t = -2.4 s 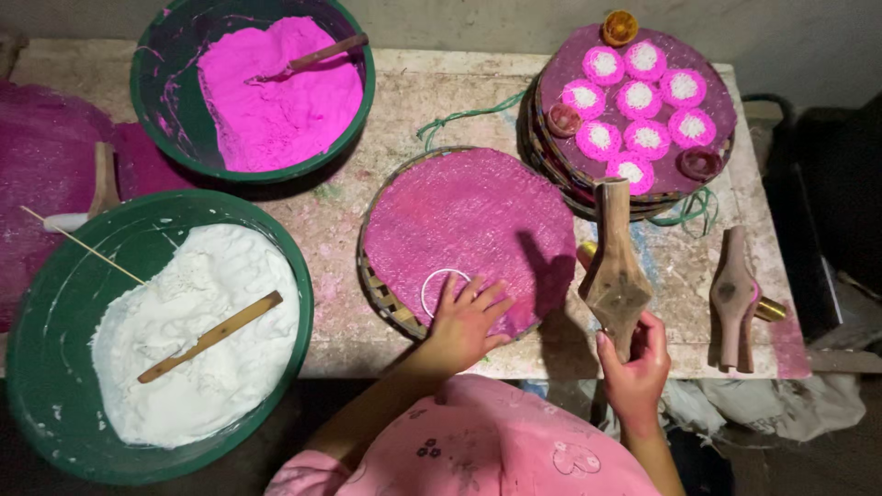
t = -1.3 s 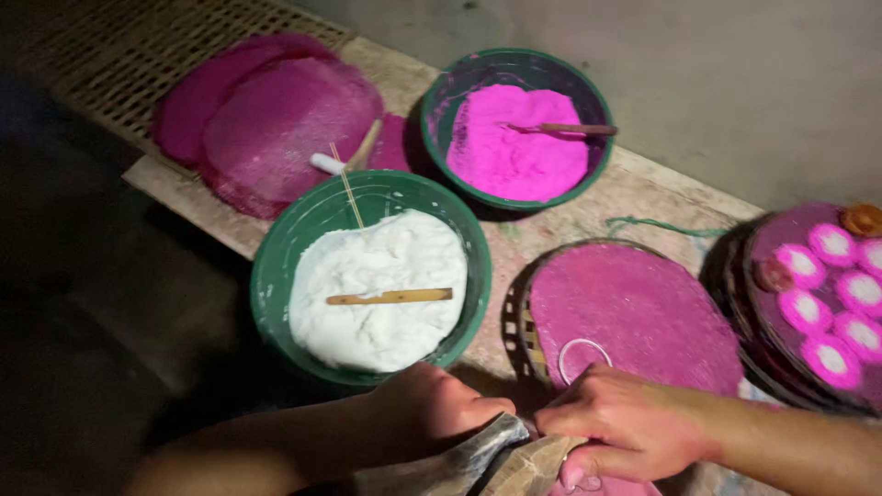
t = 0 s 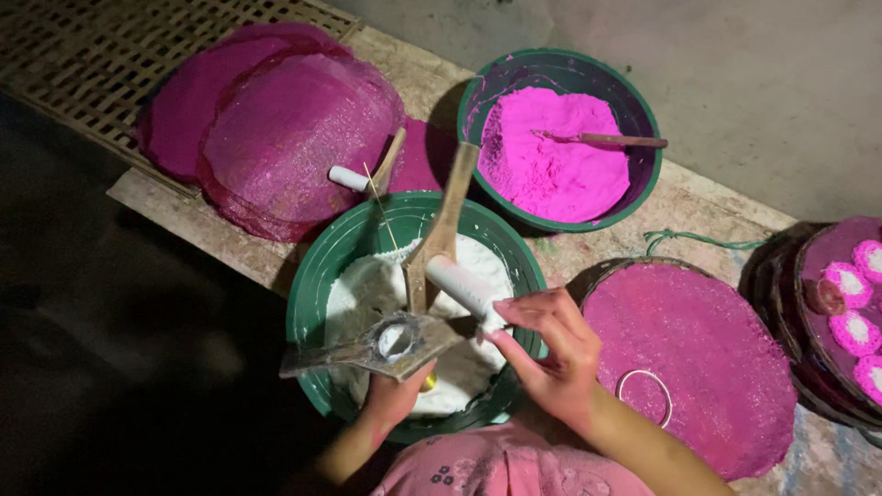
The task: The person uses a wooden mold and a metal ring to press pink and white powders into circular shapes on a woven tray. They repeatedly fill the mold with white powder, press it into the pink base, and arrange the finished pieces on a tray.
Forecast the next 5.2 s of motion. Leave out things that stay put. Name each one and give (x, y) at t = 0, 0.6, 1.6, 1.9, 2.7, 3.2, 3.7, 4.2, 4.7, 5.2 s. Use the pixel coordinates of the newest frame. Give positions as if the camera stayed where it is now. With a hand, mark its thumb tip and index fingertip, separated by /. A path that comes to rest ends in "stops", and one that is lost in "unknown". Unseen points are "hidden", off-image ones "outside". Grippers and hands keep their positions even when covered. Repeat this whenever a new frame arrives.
wooden mold with brass barrel: (393, 344) (307, 346) (320, 332) (338, 323) (392, 319) (365, 325) (364, 308) (362, 284) (301, 248) (527, 365)
wooden plunger with white peg: (438, 255) (289, 263) (297, 257) (336, 234) (452, 237) (417, 229) (410, 227) (378, 187) (308, 164) (755, 395)
flat light wooden spatula: hidden (427, 334) (396, 316) (456, 321) (455, 308) (430, 295) (440, 302) (427, 266) (420, 331) (418, 352)
left hand: (433, 361)/(429, 341) (339, 333)/(308, 317) (349, 314)/(307, 300) (361, 306)/(312, 278) (433, 324)/(412, 279) (398, 318)/(381, 271) (401, 304)/(382, 268) (401, 280)/(335, 225) (343, 253)/(334, 237) (591, 417)/(581, 375)
right hand: (489, 334)/(501, 306) (472, 323)/(457, 295) (419, 326)/(420, 322) (489, 326)/(462, 320) (535, 293)/(507, 281) (519, 303)/(500, 283) (500, 310)/(487, 294) (477, 310)/(455, 280) (452, 346)/(429, 312) (733, 431)/(786, 328)

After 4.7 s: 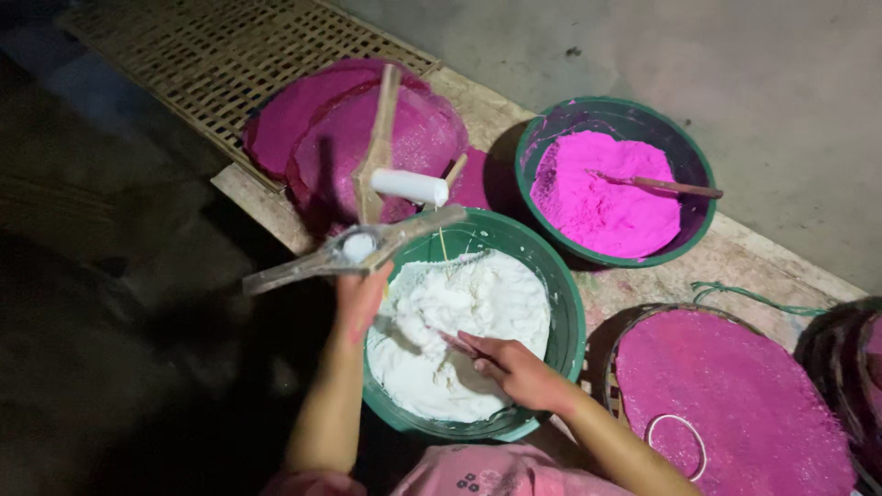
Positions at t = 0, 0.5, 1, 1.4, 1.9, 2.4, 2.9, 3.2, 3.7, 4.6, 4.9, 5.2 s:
wooden mold with brass barrel: (356, 249) (552, 387) (690, 461) outside (649, 452) (666, 447) (640, 446) (736, 479) outside outside (763, 490) (668, 443)
wooden plunger with white peg: (375, 176) (786, 440) outside outside (683, 436) (704, 439) (670, 438) (797, 495) outside outside outside (710, 432)
thin white ring: (675, 448) (675, 448) (675, 448) (675, 448) (675, 448) (675, 448) (675, 448) (675, 448) (662, 415) (639, 415) (654, 423) (654, 423)
left hand: (392, 260)/(386, 245) (613, 450)/(607, 406) outside (653, 372)/(759, 355) (570, 314)/(595, 338) (601, 320)/(618, 344) (581, 317)/(601, 343) (660, 427)/(659, 382) (627, 451)/(640, 366) (620, 445)/(621, 436) (661, 426)/(658, 384) (604, 304)/(642, 328)
right hand: (480, 362)/(463, 326) (760, 473)/(824, 375) outside outside (740, 485)/outside (753, 486)/outside (712, 484)/outside outside outside outside outside (751, 468)/outside

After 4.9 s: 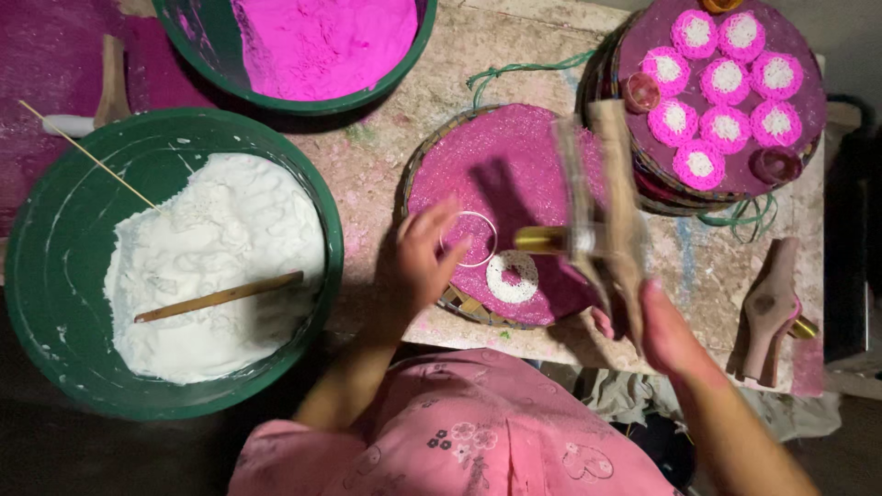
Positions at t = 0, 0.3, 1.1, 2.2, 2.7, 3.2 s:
wooden mold with brass barrel: (579, 241) (489, 249) (484, 222) (665, 231) (540, 192) (381, 361)
wooden plunger with white peg: (623, 234) (518, 220) (496, 195) (700, 228) (583, 193) (435, 377)
thin white ring: (469, 238) (469, 238) (469, 238) (471, 235) (471, 174) (471, 174)
left hand: (472, 240)/(461, 202) (381, 147)/(423, 155) (372, 147)/(405, 162) (474, 263)/(454, 190) (524, 223)/(526, 157) (384, 382)/(394, 358)
right hand: (653, 273)/(597, 276) (557, 233)/(543, 274) (533, 203)/(551, 223) (718, 278)/(654, 287) (578, 284)/(544, 274) (479, 409)/(454, 321)

